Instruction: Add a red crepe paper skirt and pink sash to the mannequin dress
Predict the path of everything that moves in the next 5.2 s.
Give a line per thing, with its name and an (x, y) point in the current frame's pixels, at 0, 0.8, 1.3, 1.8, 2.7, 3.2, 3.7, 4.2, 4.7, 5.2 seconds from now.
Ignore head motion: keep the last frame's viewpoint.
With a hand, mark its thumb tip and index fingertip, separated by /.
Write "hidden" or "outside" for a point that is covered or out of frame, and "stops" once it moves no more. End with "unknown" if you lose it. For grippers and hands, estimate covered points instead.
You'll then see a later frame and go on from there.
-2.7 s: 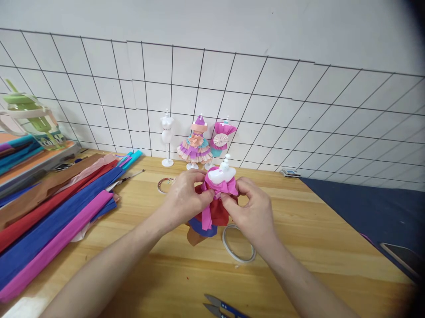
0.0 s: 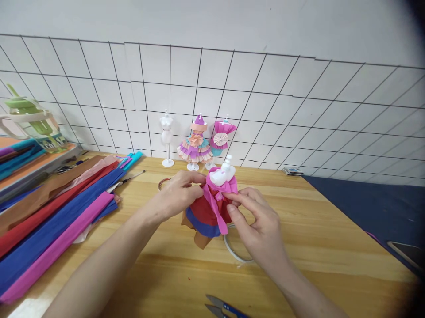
right hand: (231, 203)/(221, 197) (225, 203)/(216, 194) (222, 203)/(216, 192) (226, 200)/(208, 193) (222, 208)/(208, 195) (218, 211)/(209, 190) (216, 208)/(208, 192) (210, 207)/(213, 203) (215, 206)/(212, 218) (214, 206)/(211, 205)

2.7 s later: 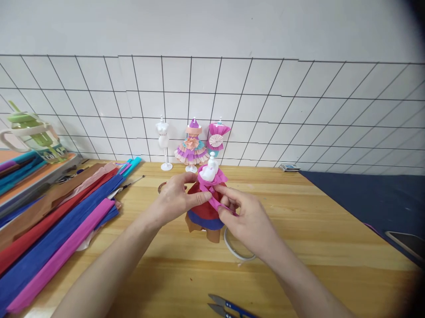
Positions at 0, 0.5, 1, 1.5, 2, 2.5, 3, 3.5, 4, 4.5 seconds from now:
left hand: (214, 193)/(208, 184) (201, 191)/(202, 186) (198, 191)/(201, 186) (199, 190)/(199, 187) (202, 192)/(205, 185) (204, 192)/(208, 183) (203, 190)/(206, 187) (205, 201)/(208, 183) (210, 197)/(208, 178) (210, 196)/(210, 184)
right hand: (218, 207)/(205, 196) (214, 211)/(205, 191) (212, 207)/(204, 193) (206, 206)/(209, 203) (211, 206)/(209, 218) (210, 205)/(207, 205) (214, 205)/(204, 198) (215, 199)/(202, 194) (212, 198)/(199, 196) (211, 201)/(198, 198)

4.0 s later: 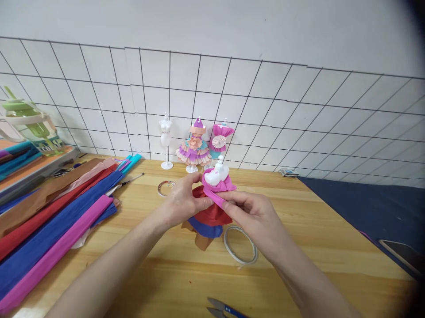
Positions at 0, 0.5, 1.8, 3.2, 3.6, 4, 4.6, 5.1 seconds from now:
left hand: (215, 199)/(213, 179) (215, 197)/(215, 185) (213, 198)/(215, 186) (211, 194)/(211, 186) (214, 195)/(216, 186) (216, 197)/(215, 193) stops
right hand: (218, 200)/(204, 198) (217, 204)/(203, 200) (227, 199)/(238, 213) (236, 199)/(231, 200) (233, 192)/(235, 202) (243, 184)/(244, 204) (233, 194)/(229, 199) (231, 194)/(230, 197)

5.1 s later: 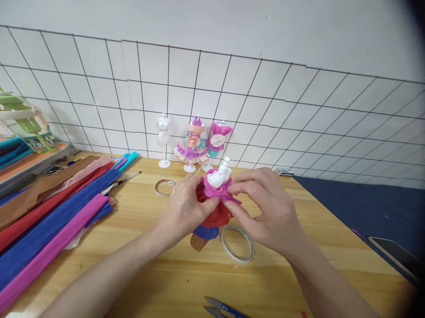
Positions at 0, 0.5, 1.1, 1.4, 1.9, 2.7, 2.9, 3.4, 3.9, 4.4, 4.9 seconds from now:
small mannequin with red, blue and brown paper skirt and pink sash: (214, 205) (213, 203) (210, 199) (205, 196) (206, 195) (201, 195) (198, 196) (197, 197) (199, 197) (202, 197) (205, 196)
left hand: (216, 197)/(211, 191) (216, 195)/(209, 192) (208, 194)/(202, 160) (192, 182)/(192, 166) (201, 180)/(203, 188) (195, 176)/(202, 182) (196, 178)/(201, 183) (196, 176)/(201, 181) (200, 174)/(202, 181) (203, 179)/(204, 184) (208, 181)/(207, 182)
right hand: (229, 193)/(229, 196) (233, 197)/(232, 198) (234, 176)/(226, 161) (219, 172)/(215, 165) (220, 172)/(216, 169) (217, 185)/(209, 185) (212, 181)/(207, 186) (210, 180)/(208, 188) (214, 177)/(212, 187) (215, 179)/(212, 184) (221, 179)/(214, 187)

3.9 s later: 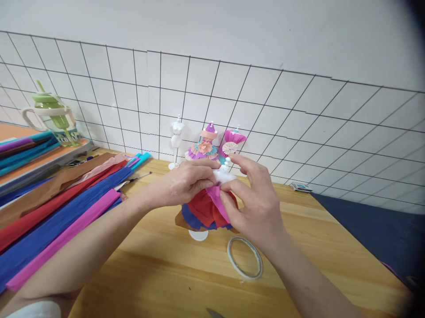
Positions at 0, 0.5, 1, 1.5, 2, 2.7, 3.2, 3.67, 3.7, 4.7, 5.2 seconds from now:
small mannequin with red, blue and brown paper skirt and pink sash: (211, 202) (213, 203) (217, 202) (216, 202) (217, 203) (217, 201) (218, 201) (219, 205) (218, 205) (219, 211) (227, 206)
left hand: (213, 180)/(214, 187) (215, 185)/(216, 190) (220, 188)/(219, 189) (219, 190)/(215, 196) (221, 190)/(217, 195) (220, 187)/(220, 192) (221, 195)/(224, 192) (206, 171)/(210, 165) (206, 171)/(210, 165) (213, 181)/(220, 186) (218, 179)/(217, 189)
right hand: (227, 184)/(224, 194) (228, 186)/(224, 191) (234, 187)/(227, 194) (232, 192)/(227, 197) (236, 191)/(232, 199) (232, 186)/(229, 194) (241, 184)/(231, 185) (228, 171)/(242, 171) (226, 170)/(241, 171) (227, 172)/(227, 175) (232, 169)/(231, 171)

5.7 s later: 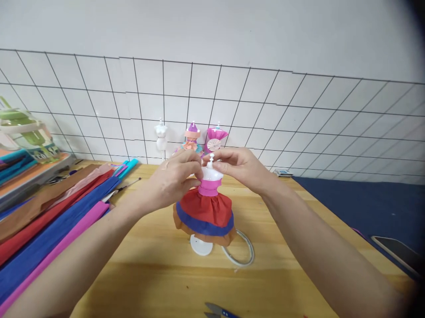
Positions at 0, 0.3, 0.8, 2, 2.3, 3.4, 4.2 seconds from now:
small mannequin with red, blue and brown paper skirt and pink sash: (207, 203) (206, 202) (208, 208) (212, 210) stops
left hand: (197, 176)/(200, 182) (197, 176)/(199, 185) (202, 185)/(203, 190) (207, 195)/(204, 203) stops
right hand: (210, 165)/(207, 166) (222, 168)/(217, 165) (230, 188)/(217, 185) (237, 194)/(230, 205) (238, 194)/(233, 206) (238, 194)/(235, 205) (234, 195)/(231, 207)

